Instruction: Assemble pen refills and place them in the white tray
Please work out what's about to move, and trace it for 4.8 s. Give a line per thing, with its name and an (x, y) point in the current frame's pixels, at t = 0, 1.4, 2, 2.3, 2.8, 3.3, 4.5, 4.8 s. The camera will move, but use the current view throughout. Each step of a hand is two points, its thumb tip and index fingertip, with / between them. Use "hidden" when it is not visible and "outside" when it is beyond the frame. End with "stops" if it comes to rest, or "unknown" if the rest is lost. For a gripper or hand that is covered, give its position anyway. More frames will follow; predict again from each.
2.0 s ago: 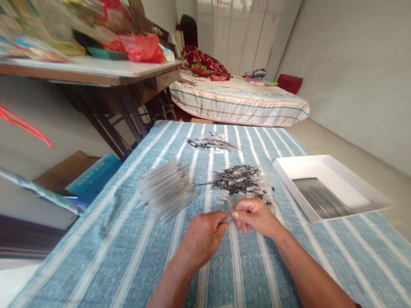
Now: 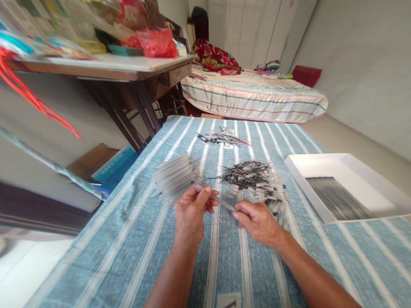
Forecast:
translucent grey pen: (215, 198) (311, 179) (316, 191) hidden hidden hidden hidden hidden
translucent grey pen: hidden hidden (198, 191) (199, 191) (200, 192) (201, 192) (217, 200) (219, 199)
left hand: (212, 188)/(212, 192) (208, 189)/(203, 188) (197, 194)/(195, 196) (198, 196)/(198, 201) (198, 197)/(198, 203) (198, 198)/(198, 203) (220, 200)/(217, 203) (221, 203)/(219, 208)
right hand: (236, 215)/(237, 220) (322, 189)/(321, 195) (322, 195)/(325, 206) (322, 197)/(324, 206) (323, 197)/(320, 203) (321, 194)/(324, 205) (249, 187)/(247, 187) (253, 188)/(251, 189)

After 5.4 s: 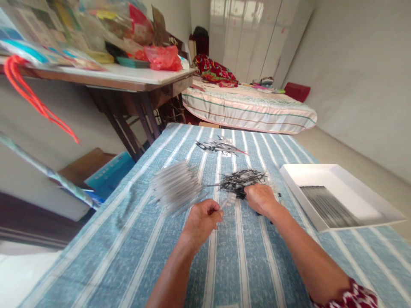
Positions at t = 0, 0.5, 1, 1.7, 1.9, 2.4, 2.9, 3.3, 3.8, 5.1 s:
translucent grey pen: (222, 207) (225, 209) (227, 209) (222, 203) (223, 202) (228, 203) (234, 209) (241, 213) (241, 213) (240, 223)
black pen refill: (245, 192) (236, 198) (232, 204) hidden hidden hidden hidden hidden hidden hidden
small black pen plug: hidden hidden hidden hidden hidden (258, 210) (251, 207) (251, 205) (248, 208) (246, 218)
left hand: (225, 213)/(222, 216) (227, 217)/(226, 218) (232, 215)/(230, 214) (227, 208)/(226, 196) (227, 207)/(226, 189) (229, 207)/(231, 192) (237, 214)/(240, 201) (242, 220)/(246, 206) (242, 221)/(246, 207) (241, 229)/(246, 230)
right hand: (249, 195)/(250, 198) (246, 200)/(244, 204) (238, 202)/(236, 202) (258, 200)/(254, 202) (259, 205)/(255, 205) (261, 214)/(262, 218) (252, 212)/(252, 214) (256, 204)/(256, 203) (253, 207)/(253, 206) (249, 222)/(249, 222)

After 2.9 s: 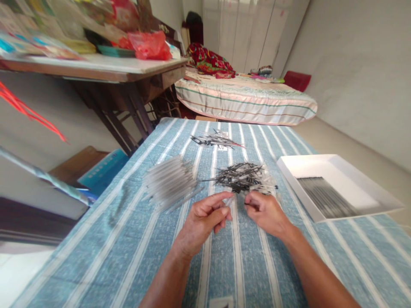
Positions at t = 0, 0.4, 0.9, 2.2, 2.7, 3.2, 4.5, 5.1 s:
translucent grey pen: (226, 204) (234, 208) (233, 209) (233, 218) (232, 219) (232, 221) (232, 219) (232, 217)
small black pen plug: (245, 202) (244, 200) (241, 203) (240, 213) (239, 214) hidden hidden hidden
left hand: (229, 210)/(233, 196) (235, 216)/(239, 201) (234, 216)/(239, 202) (234, 224)/(239, 225) (233, 224)/(237, 227) (233, 228)/(237, 226) (234, 227)/(237, 226) (233, 223)/(237, 223)
right hand: (247, 207)/(246, 208) (248, 199)/(249, 198) (246, 202)/(245, 201) (242, 217)/(242, 217) (242, 216)/(241, 216) (239, 215)/(243, 226) (239, 210)/(245, 223) (238, 210)/(245, 222)

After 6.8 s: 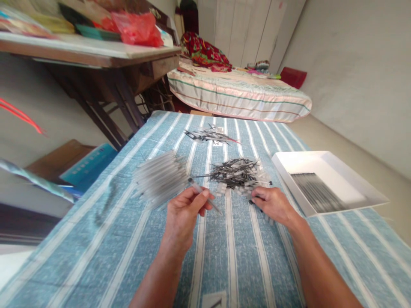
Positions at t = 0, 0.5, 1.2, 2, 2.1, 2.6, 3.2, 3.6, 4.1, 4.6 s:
translucent grey pen: (204, 195) (205, 195) (203, 196) (208, 197) (209, 198) (211, 198) (254, 179) (302, 186) stops
clear pen cap: hidden (252, 198) (242, 202) (231, 206) (229, 206) (227, 204) hidden hidden hidden hidden
left hand: (210, 193)/(211, 197) (212, 194)/(213, 199) (209, 193)/(209, 196) (206, 191)/(205, 194) (206, 192)/(205, 194) (208, 194)/(207, 197) (206, 190)/(207, 190) (175, 190)/(170, 190) (174, 195)/(169, 194) (172, 191)/(167, 192)
right hand: (255, 200)/(253, 201) (254, 197)/(252, 194) (244, 204)/(247, 202) (233, 211)/(235, 206) (232, 212)/(234, 209) (230, 208)/(233, 207) (264, 191)/(256, 189) (312, 194)/(307, 193) (305, 192)/(303, 194) (305, 190)/(305, 194)

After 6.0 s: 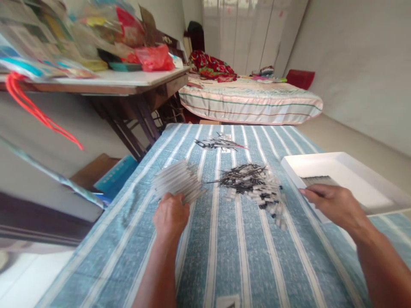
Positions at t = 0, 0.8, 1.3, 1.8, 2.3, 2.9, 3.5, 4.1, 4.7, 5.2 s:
translucent grey pen: (187, 198) (201, 200) (203, 200) (206, 200) (208, 205) (218, 204) (209, 198) (216, 197) (228, 205) (231, 208)
black pen refill: hidden hidden (242, 188) (232, 192) (231, 194) (224, 199) hidden hidden hidden hidden
small black pen plug: hidden hidden hidden hidden hidden hidden hidden (255, 200) (238, 202) (237, 205)
left hand: (186, 203)/(184, 202) (197, 205)/(196, 205) (201, 205)/(200, 207) (204, 206)/(203, 208) (212, 207)/(212, 210) (221, 210)/(221, 214) (216, 197)/(214, 184) (222, 201)/(224, 188) (230, 211)/(237, 201) (232, 215)/(237, 208)
right hand: (302, 191)/(305, 199) (247, 192)/(249, 194) (247, 191)/(246, 190) (241, 192)/(238, 192) (241, 192)/(237, 194) (231, 200)/(226, 198) (260, 190)/(261, 193) (260, 204)/(259, 208) (242, 203)/(240, 201) (240, 207)/(239, 206)

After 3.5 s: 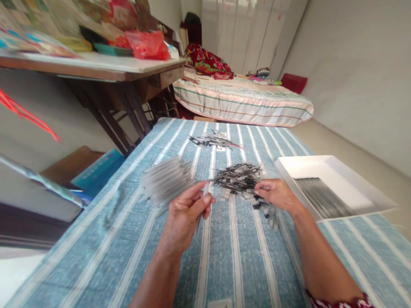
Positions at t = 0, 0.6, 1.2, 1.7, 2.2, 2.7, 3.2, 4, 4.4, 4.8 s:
translucent grey pen: (204, 198) (211, 198) (223, 206) (226, 209) (226, 213) stops
small black pen plug: hidden (249, 200) (234, 203) (233, 207) hidden hidden hidden hidden hidden hidden
left hand: (212, 198)/(210, 183) (217, 202)/(219, 188) (226, 213)/(233, 202) (227, 217)/(233, 210) (225, 220)/(233, 220) (224, 221)/(229, 219) (224, 219)/(228, 216) (225, 220)/(229, 218) (226, 219)/(229, 218) (226, 217)/(225, 221)
right hand: (255, 191)/(256, 194) (254, 205)/(253, 209) (238, 204)/(236, 202) (236, 208)/(234, 208) (232, 212)/(232, 212) (228, 211)/(235, 219) (228, 207)/(236, 217) (228, 208)/(236, 217) (227, 208)/(237, 217) (227, 205)/(237, 215)

